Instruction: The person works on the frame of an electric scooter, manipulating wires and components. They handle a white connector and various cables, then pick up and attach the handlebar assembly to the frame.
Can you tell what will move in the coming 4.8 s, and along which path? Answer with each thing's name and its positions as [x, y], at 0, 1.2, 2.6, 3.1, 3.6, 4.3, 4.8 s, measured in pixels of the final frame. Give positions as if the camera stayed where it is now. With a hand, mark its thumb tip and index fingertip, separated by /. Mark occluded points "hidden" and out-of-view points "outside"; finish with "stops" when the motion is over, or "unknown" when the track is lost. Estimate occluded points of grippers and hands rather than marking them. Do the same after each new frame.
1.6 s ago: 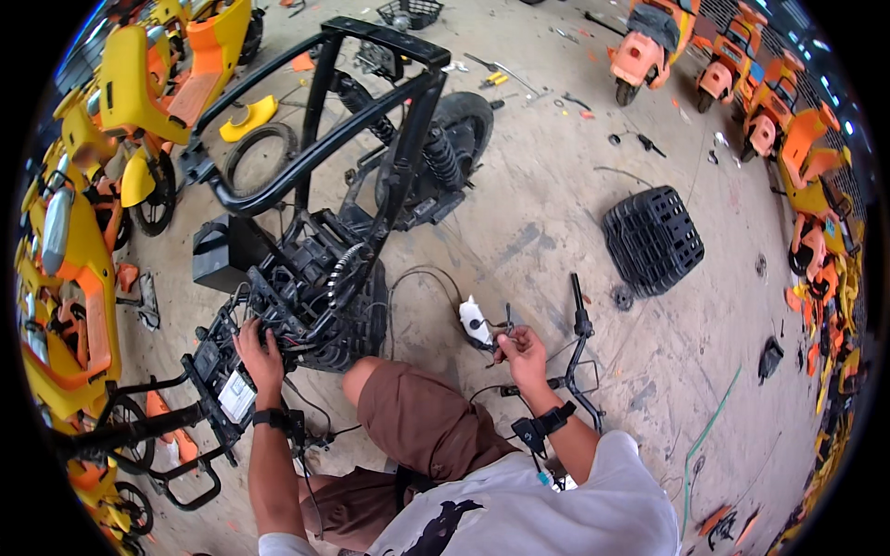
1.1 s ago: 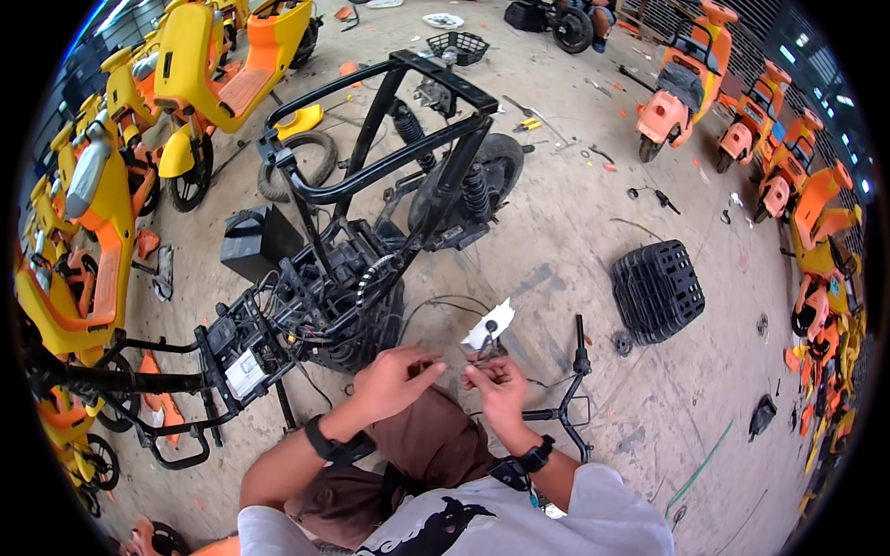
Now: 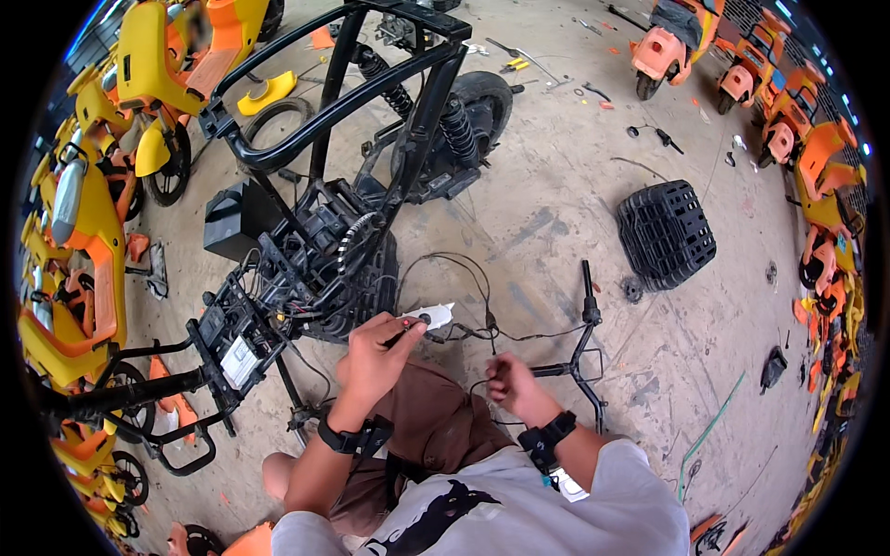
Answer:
white plastic piece with black cable: [435, 320] [436, 307] [463, 334] [474, 329] [473, 322] [475, 325] [471, 330]
left hand: [419, 328]/[413, 323] [393, 323]/[394, 306] [452, 331]/[455, 313] [479, 302]/[464, 295] [471, 285]/[461, 282] [465, 294]/[462, 296] [467, 292]/[466, 294]
right hand: [497, 357]/[489, 365] [545, 301]/[536, 301] [509, 329]/[511, 320] [521, 303]/[522, 304] stops

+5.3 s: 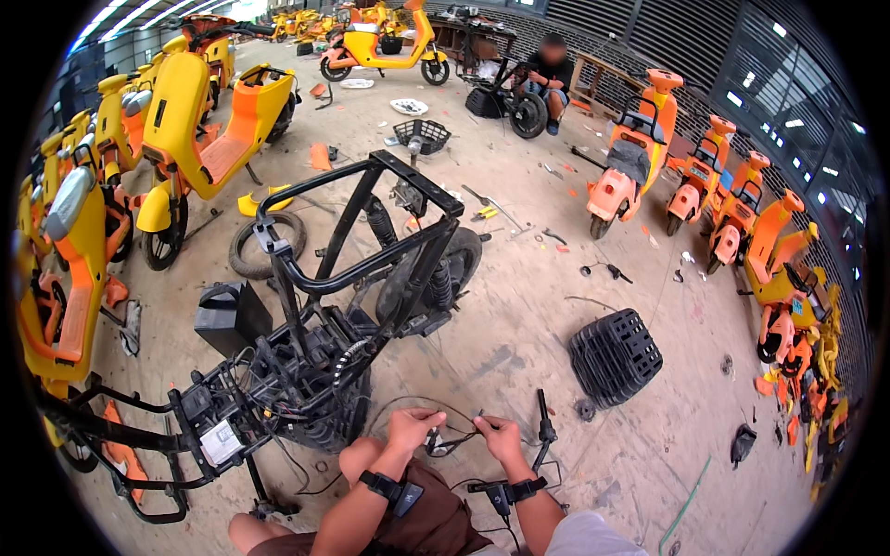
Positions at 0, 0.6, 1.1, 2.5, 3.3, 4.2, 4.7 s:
white plastic piece with black cable: [441, 443] [442, 442] [442, 440] [447, 428] [422, 424] [376, 435] [376, 435]
thin black scooter wire: [295, 464] [295, 464] [295, 464] hidden hidden [245, 363] [238, 368]
left hand: [443, 413]/[440, 414] [449, 412]/[444, 414] [450, 411]/[444, 411] [462, 402]/[453, 399] [456, 402]/[449, 400] [248, 344]/[237, 343] [229, 346]/[232, 359]
right hand: [477, 418]/[477, 422] [475, 416]/[476, 420] [475, 416]/[475, 420] [493, 409]/[492, 413] [511, 407]/[532, 388] [322, 250]/[347, 266] [325, 249]/[351, 266]

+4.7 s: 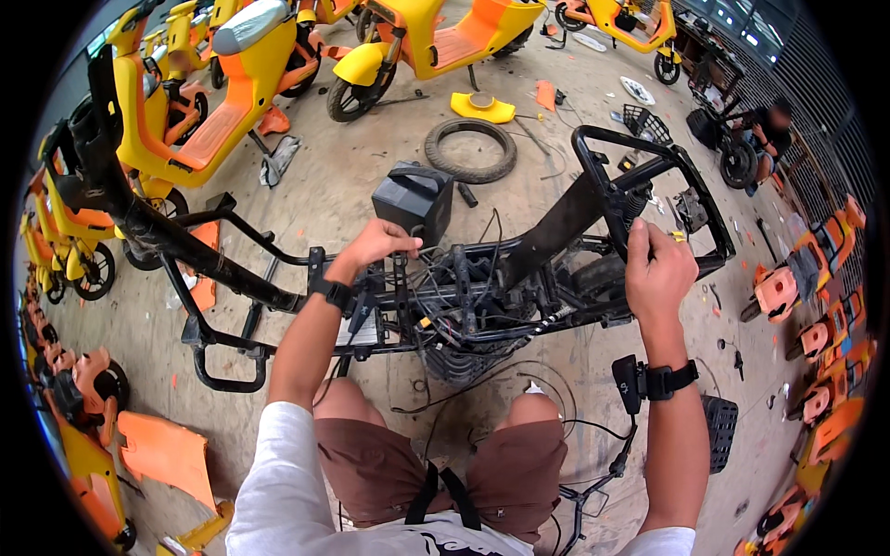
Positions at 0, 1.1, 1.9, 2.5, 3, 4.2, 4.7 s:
thin black scooter wire: [417, 264] [411, 336] [415, 333] [418, 330] [411, 286] [418, 366] [433, 389]
left hand: [419, 237]/[412, 250] [421, 376]/[417, 366] [490, 248]/[493, 242] [431, 331]/[421, 304] [410, 257]/[416, 260] [417, 362]/[411, 345] [437, 423]/[429, 422]
right hand: [636, 222]/[643, 250] [635, 225]/[640, 250] [630, 223]/[633, 242] stops

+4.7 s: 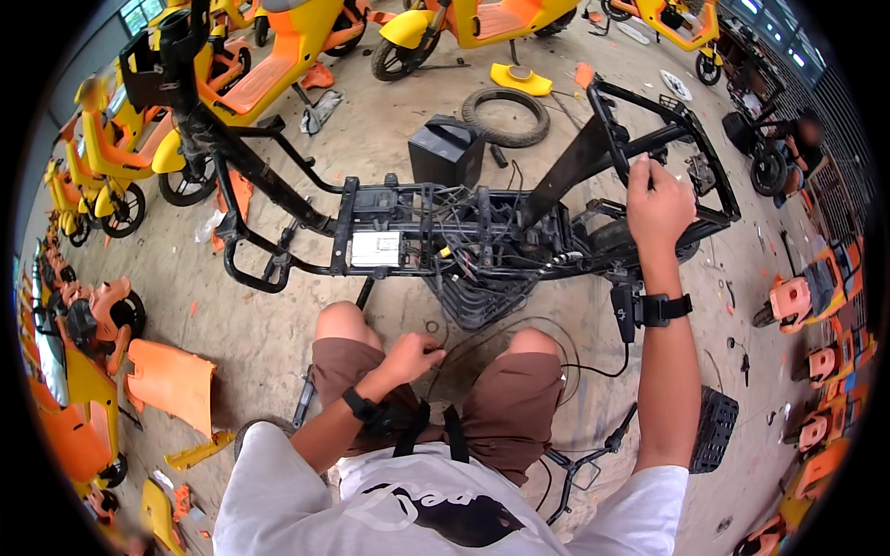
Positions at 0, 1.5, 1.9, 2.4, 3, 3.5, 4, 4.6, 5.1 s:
thin black scooter wire: [445, 327] [430, 325] [427, 315] [419, 317] [420, 327] [421, 324] stops
left hand: [443, 354]/[435, 352] [421, 359]/[419, 355] [418, 357]/[416, 352] [404, 366]/[403, 359] [405, 370]/[403, 362] [410, 371]/[406, 364] [413, 369]/[409, 361] [420, 372]/[414, 361] [425, 369]/[421, 363]
right hand: [642, 157]/[644, 179] [629, 161]/[630, 182] [626, 174]/[632, 183] unknown

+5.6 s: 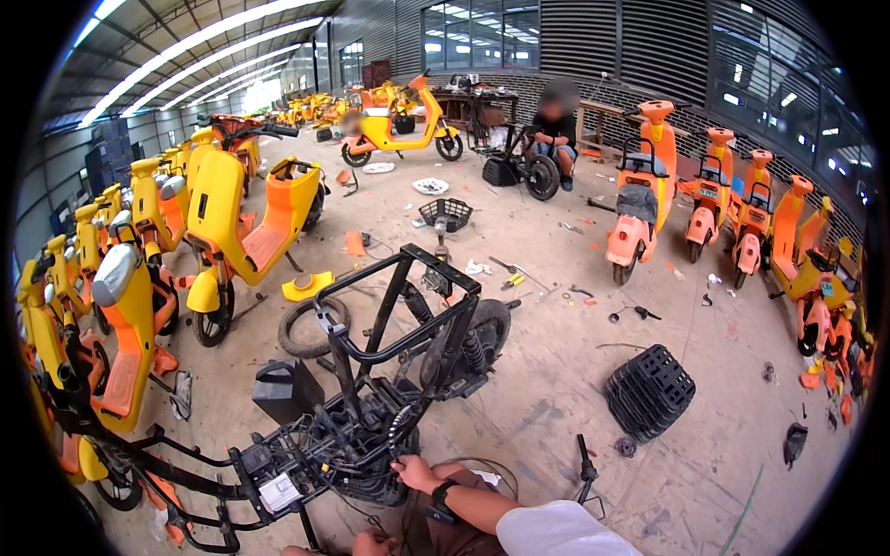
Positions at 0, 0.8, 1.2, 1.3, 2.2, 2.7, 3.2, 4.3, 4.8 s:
left hand: [396, 543]/[386, 535] [384, 537]/[372, 534] [386, 539]/[374, 537] [383, 542]/[372, 539] [384, 537]/[386, 539] [382, 533]/[384, 535] [375, 531]/[375, 531] [389, 544]/[388, 548] [385, 548]/[388, 549]
right hand: [389, 463]/[392, 466] [390, 466]/[395, 472] [391, 463]/[394, 469] [387, 466]/[392, 471] [391, 465]/[391, 468] [388, 468]/[388, 471] [383, 465]/[383, 471] [387, 482]/[389, 486] [386, 480]/[390, 484]

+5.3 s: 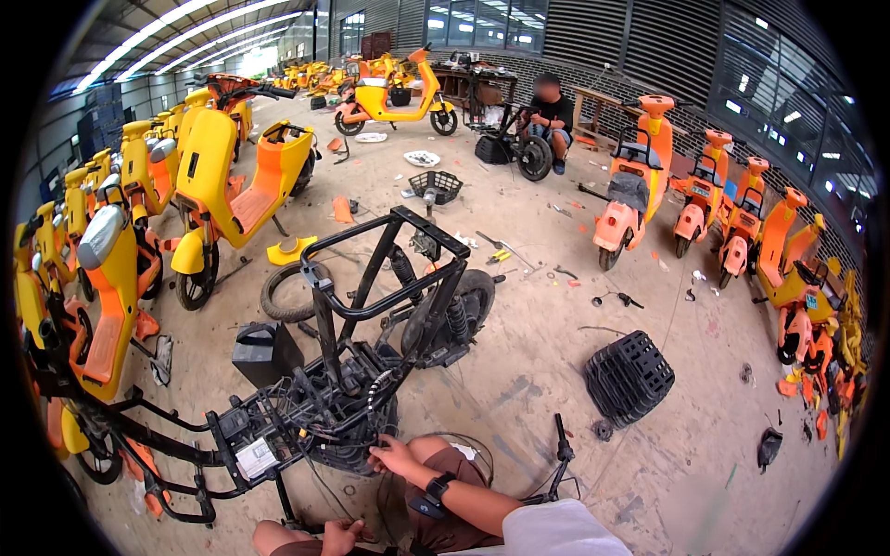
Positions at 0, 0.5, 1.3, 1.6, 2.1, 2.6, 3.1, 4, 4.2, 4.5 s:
left hand: [361, 521]/[364, 526] [362, 521]/[364, 529] [362, 520]/[362, 528] [359, 517]/[359, 525] [364, 515]/[367, 525] [366, 504]/[371, 516] [379, 476]/[377, 486] [386, 475]/[381, 482] [379, 475]/[377, 481] [380, 484]/[368, 494]
right hand: [371, 445]/[371, 438] [457, 381]/[442, 383] [469, 223]/[487, 204] [434, 243]/[433, 224] [366, 274]/[380, 282] [369, 281]/[381, 283] [352, 266]/[360, 266] [383, 257]/[420, 214] [368, 253]/[406, 213] [383, 258]/[428, 218]

